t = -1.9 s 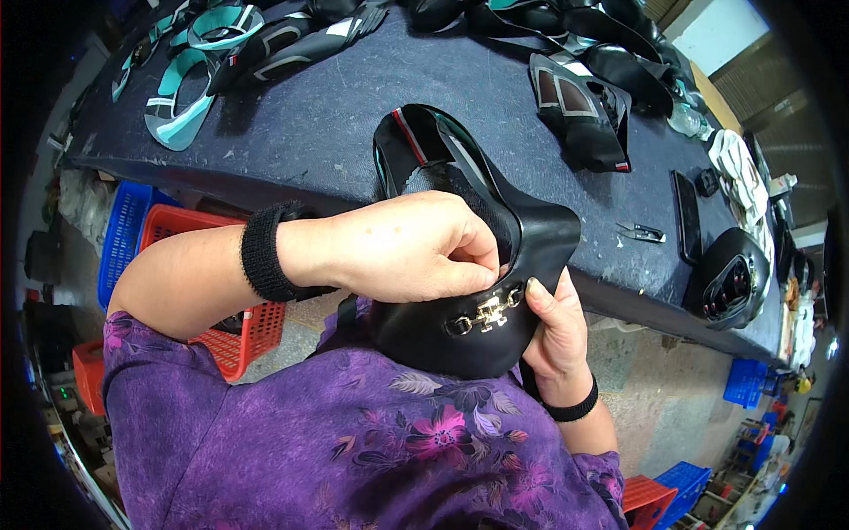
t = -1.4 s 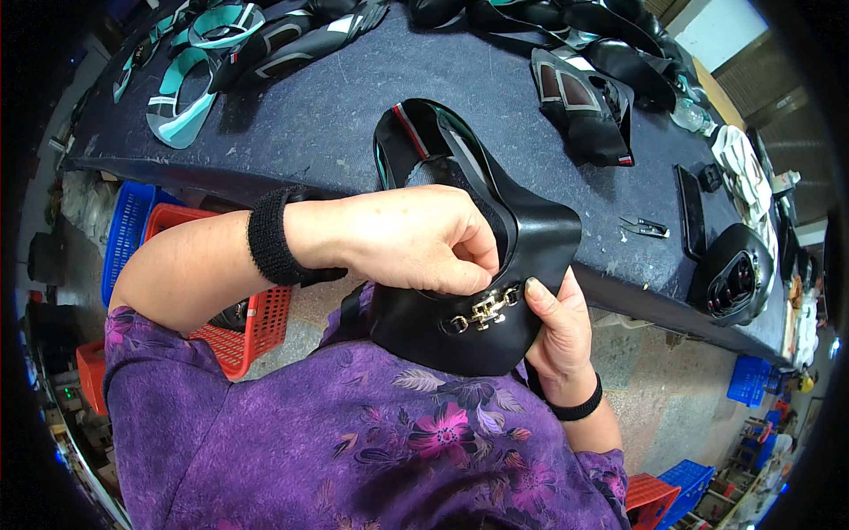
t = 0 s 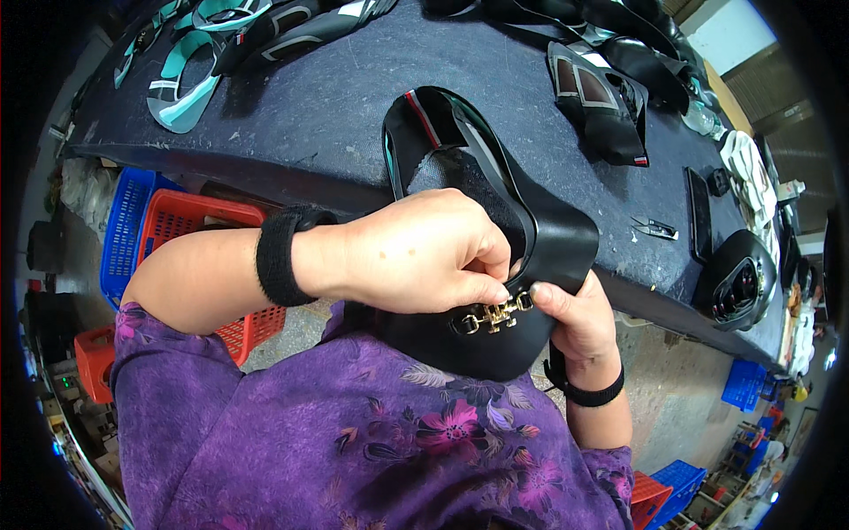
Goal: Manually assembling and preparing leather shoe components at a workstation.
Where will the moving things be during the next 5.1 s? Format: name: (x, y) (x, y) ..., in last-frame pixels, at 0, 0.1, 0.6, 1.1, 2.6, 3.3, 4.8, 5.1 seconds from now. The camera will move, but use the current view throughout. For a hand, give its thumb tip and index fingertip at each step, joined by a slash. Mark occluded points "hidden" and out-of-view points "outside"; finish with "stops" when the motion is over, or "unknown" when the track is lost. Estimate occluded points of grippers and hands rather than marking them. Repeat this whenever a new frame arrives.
black leather shoe upper with gold buckle: (488, 236) (491, 234) (484, 240) (488, 231) (494, 245) (493, 230) (442, 3) (466, 124)
left hand: (497, 306)/(480, 294) (490, 301)/(479, 287) (476, 312)/(479, 293) (374, 223)/(370, 152) (441, 278)/(499, 246) (451, 258)/(497, 218) (405, 97)/(436, 63) (474, 236)/(484, 175)
right hand: (536, 293)/(521, 260) (532, 282)/(524, 256) (529, 284)/(521, 260) (561, 259)/(532, 233) (527, 305)/(526, 267) (562, 258)/(539, 239) (528, 211)/(523, 180) (510, 233)/(506, 213)

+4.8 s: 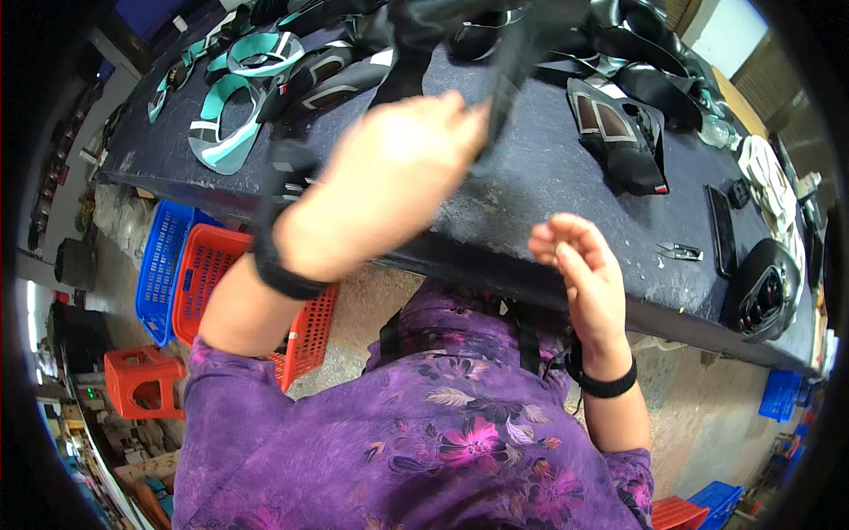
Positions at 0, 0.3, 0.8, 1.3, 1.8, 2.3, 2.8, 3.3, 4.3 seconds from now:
black leather shoe upper with gold buckle: (464, 60) (496, 170) (540, 199) stops
left hand: (441, 150)/(465, 117) (509, 274)/(516, 216) (448, 276)/(470, 237) (484, 302)/(507, 246) (493, 293)/(512, 241) (501, 275)/(521, 218) (505, 261)/(520, 212) (509, 261)/(526, 174) (481, 230)/(522, 205)
right hand: (557, 248)/(551, 219) (542, 269)/(537, 251) (603, 235)/(610, 229) (531, 305)/(529, 284) (519, 299)/(519, 284) (542, 239)/(549, 230) (540, 258)/(545, 244) (558, 180)/(567, 183) (562, 254)/(544, 225)

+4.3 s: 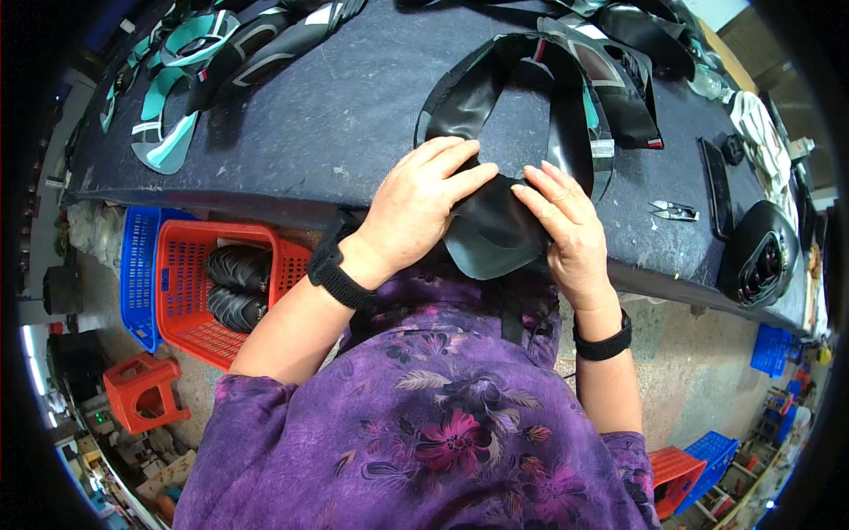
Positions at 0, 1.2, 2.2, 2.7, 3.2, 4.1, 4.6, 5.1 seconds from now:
left hand: (445, 195)/(491, 165) (421, 226)/(473, 165) (486, 246)/(499, 188) (482, 225)/(497, 175) (481, 226)/(500, 179) (479, 236)/(498, 208) (482, 233)/(500, 211) (483, 231)/(501, 221)
right hand: (542, 218)/(519, 186) (509, 253)/(490, 204) (488, 259)/(487, 204) (480, 260)/(485, 197) (479, 260)/(477, 226) (513, 246)/(514, 231) (519, 224)/(513, 214) (506, 254)/(491, 234)

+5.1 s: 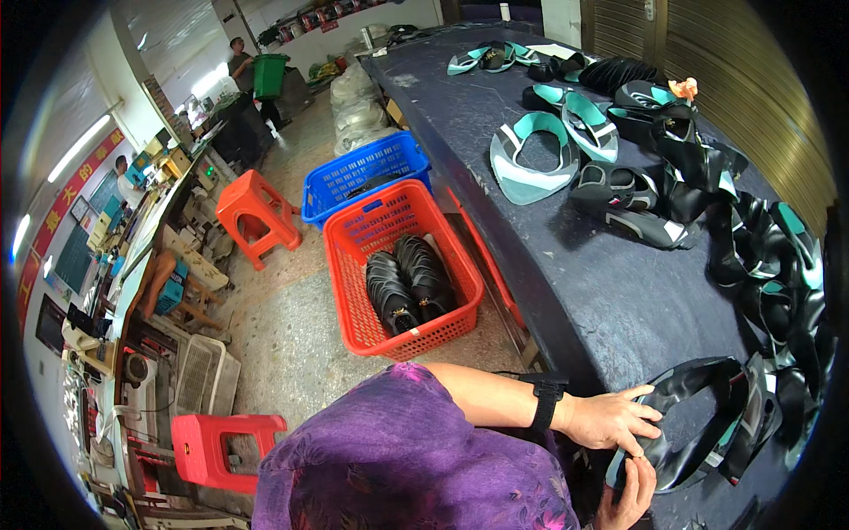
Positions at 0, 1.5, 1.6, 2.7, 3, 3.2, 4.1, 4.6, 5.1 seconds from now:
black leather shoe upper with gold buckle: (682, 424) (675, 401) (675, 402) (677, 397) (675, 401) (672, 406) (654, 435) (628, 436) (623, 444)
left hand: (621, 450)/(636, 454) (590, 401)/(629, 397) (587, 412)/(629, 400) (621, 440)/(656, 409) (608, 437)/(653, 425) (608, 428)/(650, 425) (675, 352)/(700, 344) (682, 421)/(688, 400) (679, 448)/(687, 415)
right hand: (620, 473)/(630, 457) (654, 466)/(665, 443) (655, 467)/(665, 444) (681, 440)/(685, 431) (664, 460)/(670, 446) (646, 473)/(670, 440) (717, 458)/(708, 466) (674, 468)/(673, 428) (660, 467)/(678, 445)

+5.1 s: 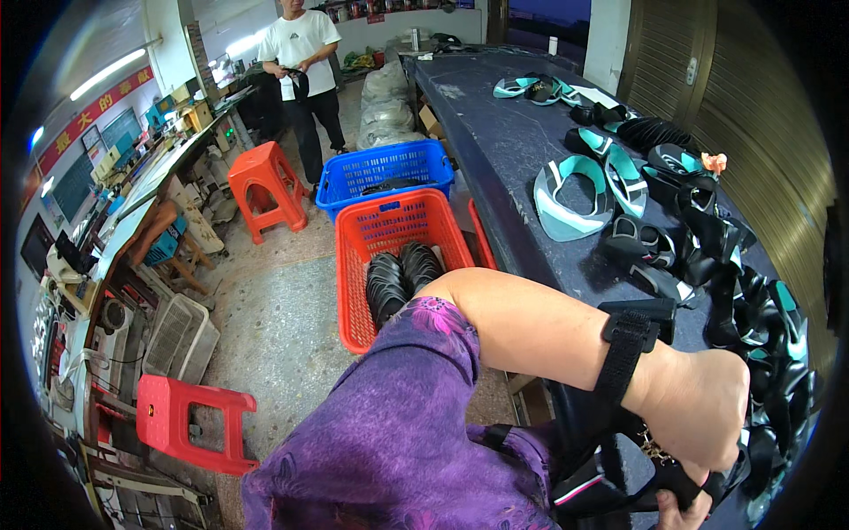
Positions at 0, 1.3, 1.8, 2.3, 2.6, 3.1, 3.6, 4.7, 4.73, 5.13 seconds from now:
black leather shoe upper with gold buckle: (630, 466) (615, 496) (607, 480) (713, 438) (664, 449) (656, 448) (649, 462) (645, 469) (645, 469) (635, 476)
left hand: (682, 468)/(692, 441) (637, 492)/(647, 475) outside/(648, 479) (650, 474)/(651, 463) (619, 478)/(633, 470) (440, 303)/(463, 284) (606, 485)/(626, 489) (602, 500)/(619, 505) (603, 500)/(620, 505) unknown
right hand: (657, 489)/(671, 473) (639, 524)/(647, 511) outside/(632, 527) (705, 497)/(712, 479) (654, 500)/(665, 476) (630, 506)/(650, 485) (601, 516)/(645, 490) (615, 523)/(633, 497) (616, 524)/(633, 498) (606, 522)/(636, 493)

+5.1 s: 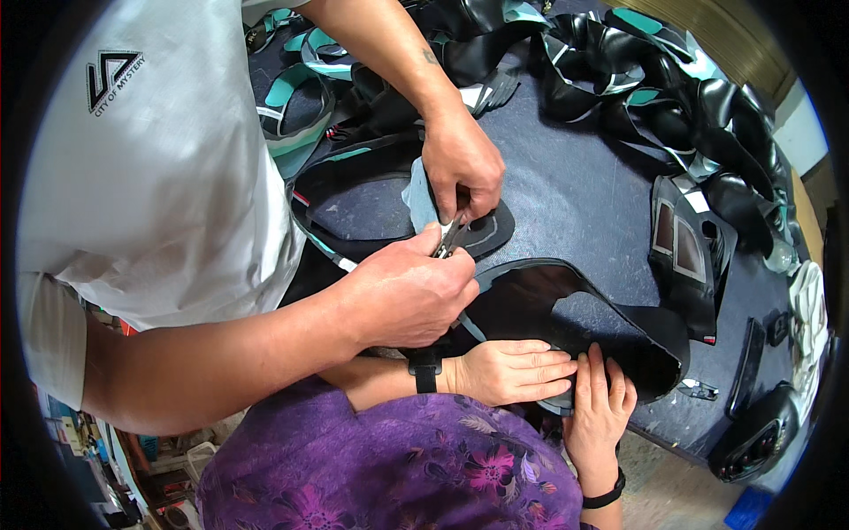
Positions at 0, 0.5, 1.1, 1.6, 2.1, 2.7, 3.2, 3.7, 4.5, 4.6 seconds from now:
black leather shoe upper with gold buckle: (573, 334) (574, 340) (571, 334) (572, 336) (570, 338) (572, 334) (572, 329) (578, 323) (767, 399) (769, 426)
right hand: (577, 400)/(587, 355) (577, 400)/(587, 357) (576, 402)/(585, 360) (578, 404)/(587, 358) (576, 402)/(586, 357) (578, 400)/(587, 357) (583, 393)/(585, 360) (595, 394)/(594, 365) (749, 483)/(757, 465) (747, 505)/(756, 484)

